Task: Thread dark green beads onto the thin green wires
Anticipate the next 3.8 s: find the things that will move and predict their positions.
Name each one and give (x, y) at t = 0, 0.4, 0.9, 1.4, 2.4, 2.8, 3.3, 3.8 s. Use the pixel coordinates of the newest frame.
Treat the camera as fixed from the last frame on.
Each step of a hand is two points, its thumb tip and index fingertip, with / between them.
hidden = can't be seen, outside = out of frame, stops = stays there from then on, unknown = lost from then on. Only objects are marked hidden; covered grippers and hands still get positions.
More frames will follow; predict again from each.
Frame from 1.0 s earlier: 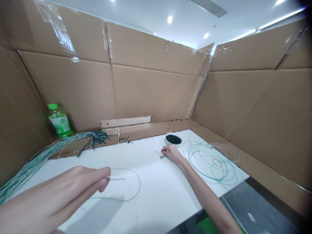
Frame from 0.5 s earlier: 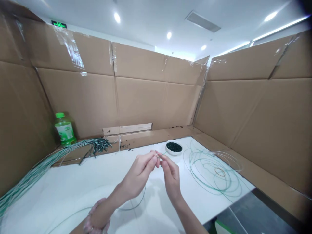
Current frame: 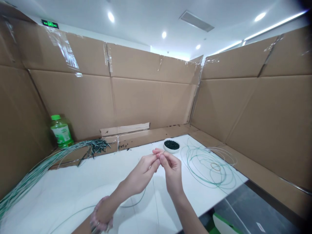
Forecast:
thin green wire: (139, 201) (140, 200) (139, 202) (136, 206) (139, 204) (140, 205) (141, 205) (168, 181)
left hand: (162, 159)/(162, 169) (154, 159)/(154, 162) (155, 163)/(155, 163) (156, 166)/(156, 166) (153, 161)/(152, 165) (155, 161)/(154, 166) (155, 161)/(155, 158) (146, 190)/(136, 204)
right hand: (160, 154)/(155, 158) (157, 158)/(154, 164) (155, 164)/(154, 176) (154, 165)/(155, 178) (156, 163)/(156, 170) (157, 162)/(159, 171) (163, 162)/(164, 169) (220, 151)/(222, 156)

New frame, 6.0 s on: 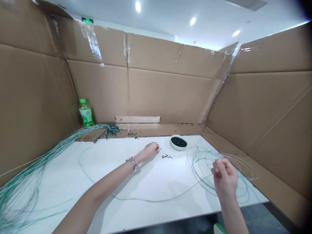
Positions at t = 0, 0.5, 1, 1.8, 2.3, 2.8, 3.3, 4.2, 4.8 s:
thin green wire: (154, 201) (142, 199) (110, 186) (110, 167) (110, 169) stops
dark green bead: hidden (161, 149) (121, 121) (128, 125) (130, 125) (131, 124) (128, 123) (130, 123) (131, 123)
left hand: (160, 152)/(159, 149) (162, 148)/(161, 148) (123, 121)/(121, 120) (130, 125)/(129, 125) (132, 126)/(129, 125) (131, 126)/(131, 123) (130, 123)/(130, 123) (131, 124)/(131, 123) (131, 124)/(132, 123)
right hand: (217, 161)/(218, 165) (196, 146)/(196, 149) (141, 123)/(139, 126) (136, 129)/(129, 128) (137, 129)/(130, 130) (136, 128)/(131, 130) (132, 127)/(129, 126) (135, 127)/(130, 127) (137, 126)/(130, 126)

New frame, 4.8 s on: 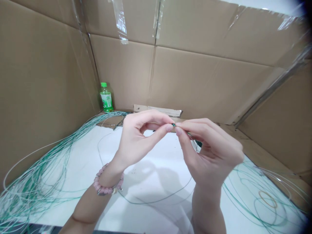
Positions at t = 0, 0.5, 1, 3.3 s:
thin green wire: (152, 202) (152, 203) (152, 203) (173, 221)
right hand: (181, 130)/(176, 132) (179, 133)/(176, 135) (178, 135)/(182, 137) (195, 135)/(199, 140)

